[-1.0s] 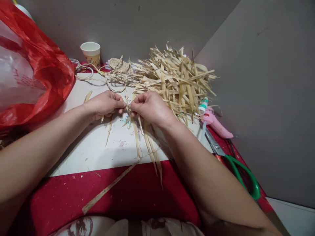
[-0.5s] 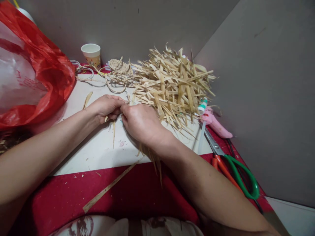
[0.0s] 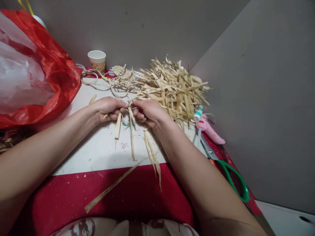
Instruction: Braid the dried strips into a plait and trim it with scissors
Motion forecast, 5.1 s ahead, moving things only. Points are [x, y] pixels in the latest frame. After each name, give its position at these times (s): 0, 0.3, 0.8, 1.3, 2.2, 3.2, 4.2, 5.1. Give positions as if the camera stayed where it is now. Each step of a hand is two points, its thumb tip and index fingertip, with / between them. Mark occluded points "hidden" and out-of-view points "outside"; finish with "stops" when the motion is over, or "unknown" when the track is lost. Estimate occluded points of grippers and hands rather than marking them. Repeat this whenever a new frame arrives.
long dried strip: hidden hidden hidden hidden hidden hidden [185, 135] [143, 151]
right hand: [133, 102]/[133, 107] [128, 100]/[128, 102] [132, 97]/[130, 101] [131, 102]/[129, 101] [131, 102]/[129, 101] [191, 89]/[183, 82] [168, 124]/[170, 129] [132, 130]/[138, 130]

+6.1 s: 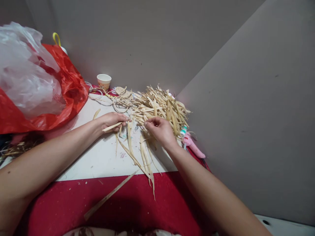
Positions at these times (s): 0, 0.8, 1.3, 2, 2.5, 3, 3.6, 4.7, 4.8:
left hand: [130, 121]/[130, 122] [129, 121]/[129, 122] [129, 121]/[130, 122] [128, 124]/[131, 122] [124, 124]/[123, 124] [126, 112]/[123, 116] [121, 142]/[117, 145] [126, 123]/[124, 123] [126, 123]/[124, 122]
right hand: [144, 123]/[146, 125] [131, 128]/[134, 132] [134, 123]/[135, 128] [128, 124]/[128, 128] [128, 124]/[131, 129] [129, 124]/[132, 128] [131, 124]/[133, 127] [130, 123]/[130, 128] [130, 123]/[131, 128]

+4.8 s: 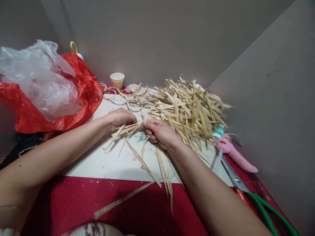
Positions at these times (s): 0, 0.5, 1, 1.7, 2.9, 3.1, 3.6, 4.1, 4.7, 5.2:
left hand: [138, 123]/[135, 122] [139, 123]/[141, 123] [136, 123]/[135, 123] [140, 124]/[135, 122] [140, 125]/[140, 125] [140, 125]/[140, 124] [139, 126]/[139, 125] [140, 124]/[141, 126] [141, 128]/[143, 131] [145, 131]/[150, 132]

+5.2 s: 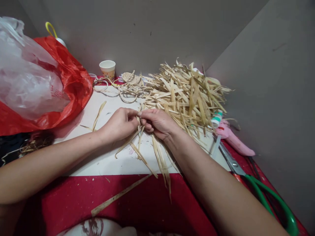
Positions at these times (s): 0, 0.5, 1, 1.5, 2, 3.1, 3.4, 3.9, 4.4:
long dried strip: [142, 159] [142, 159] [142, 159] [142, 159] [142, 159] [142, 159] [142, 159] [126, 170] [114, 172]
left hand: [139, 123]/[144, 124] [136, 124]/[140, 120] [137, 121]/[137, 115] [133, 118]/[130, 119] [136, 120]/[132, 122] [135, 120]/[132, 124] [135, 120]/[130, 122] [136, 118]/[131, 119] [136, 117]/[131, 120]
right hand: [138, 114]/[143, 120] [138, 118]/[143, 120] [139, 119]/[144, 121] [137, 122]/[141, 123] [137, 123]/[140, 124] [139, 122]/[140, 125] [137, 125]/[136, 129] [125, 141]/[129, 147] [131, 116]/[137, 121]

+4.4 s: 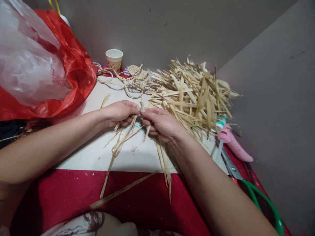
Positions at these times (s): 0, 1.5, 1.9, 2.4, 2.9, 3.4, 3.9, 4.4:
left hand: [143, 112]/[138, 115] [138, 129]/[141, 127] [142, 108]/[141, 110] [142, 118]/[140, 117] [140, 118]/[135, 117] [141, 117]/[138, 120] [142, 116]/[135, 115] [142, 115]/[136, 115]
right hand: [138, 111]/[143, 117] [141, 114]/[147, 120] [142, 112]/[147, 118] [139, 117]/[146, 120] [141, 118]/[146, 124] [146, 117]/[145, 122] [140, 125]/[140, 132] [130, 171]/[131, 173]

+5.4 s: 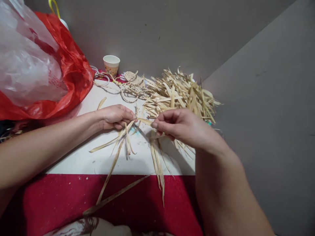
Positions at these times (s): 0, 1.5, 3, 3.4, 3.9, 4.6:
right hand: [151, 127]/[156, 132] [184, 104]/[186, 101] [143, 120]/[149, 119] [138, 120]/[143, 123] [139, 130]/[146, 138] [142, 125]/[147, 133]

